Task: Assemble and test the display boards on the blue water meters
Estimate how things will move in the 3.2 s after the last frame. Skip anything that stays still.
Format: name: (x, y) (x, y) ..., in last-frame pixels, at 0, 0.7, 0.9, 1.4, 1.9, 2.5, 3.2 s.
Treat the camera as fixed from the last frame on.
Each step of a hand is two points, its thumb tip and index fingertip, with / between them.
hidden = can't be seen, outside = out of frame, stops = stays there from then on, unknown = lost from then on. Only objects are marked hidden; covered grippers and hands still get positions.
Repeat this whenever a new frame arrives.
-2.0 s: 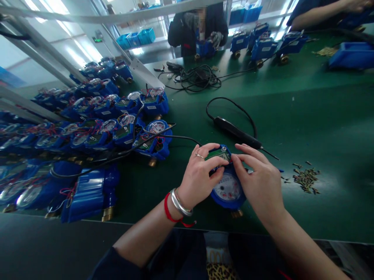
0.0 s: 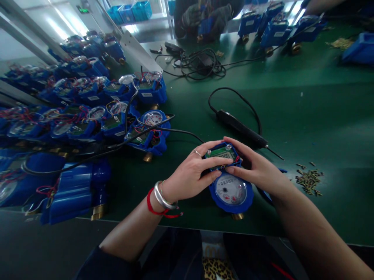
green LCD display board: (221, 156) (222, 159) (222, 159) (225, 157) (225, 151) (228, 152) (230, 155)
left hand: (218, 172)/(233, 163) (219, 173)/(231, 156) (220, 172)/(231, 156) (223, 172)/(230, 154) (226, 169)/(233, 145) (229, 167)/(232, 148) (228, 166)/(233, 137)
right hand: (226, 168)/(224, 138) (227, 165)/(223, 138) (226, 166)/(224, 138) (229, 165)/(225, 138) (233, 162)/(227, 133) (234, 159)/(230, 135) (237, 161)/(230, 137)

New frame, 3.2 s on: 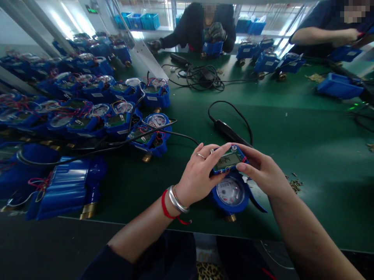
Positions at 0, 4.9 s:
green LCD display board: (227, 160) (231, 172)
left hand: (225, 170)/(231, 144) (227, 184)/(240, 159)

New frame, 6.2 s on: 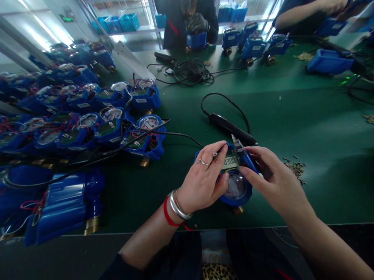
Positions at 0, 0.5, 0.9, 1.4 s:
blue-handled cutting pliers: (247, 159) (266, 169) (274, 180) (272, 169)
right hand: (241, 167)/(241, 151) (260, 178)/(255, 156) (292, 184)/(262, 175) (271, 174)/(256, 161)

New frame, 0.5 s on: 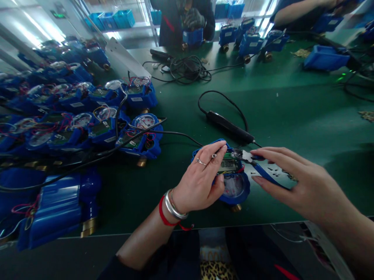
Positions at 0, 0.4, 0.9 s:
blue-handled cutting pliers: (263, 166) (270, 178) (269, 167)
right hand: (257, 176)/(252, 154) (289, 182)/(259, 173) (268, 171)/(253, 159)

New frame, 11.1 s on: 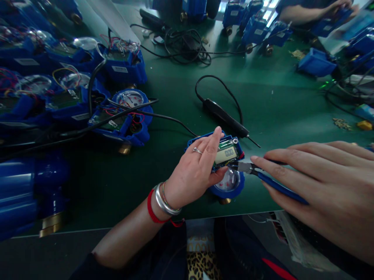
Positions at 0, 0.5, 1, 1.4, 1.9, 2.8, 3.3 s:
blue-handled cutting pliers: hidden hidden (289, 152) (247, 157) (254, 157) (246, 154) (258, 151)
black corded electric screwdriver: (226, 118) (226, 118) (226, 118) (226, 118) (218, 116) (224, 115) (224, 115)
left hand: (228, 167)/(227, 128) (227, 167)/(227, 128) (226, 167)/(224, 125) (227, 168)/(219, 122) (226, 168)/(220, 122) (227, 170)/(227, 130) (221, 166)/(224, 125)

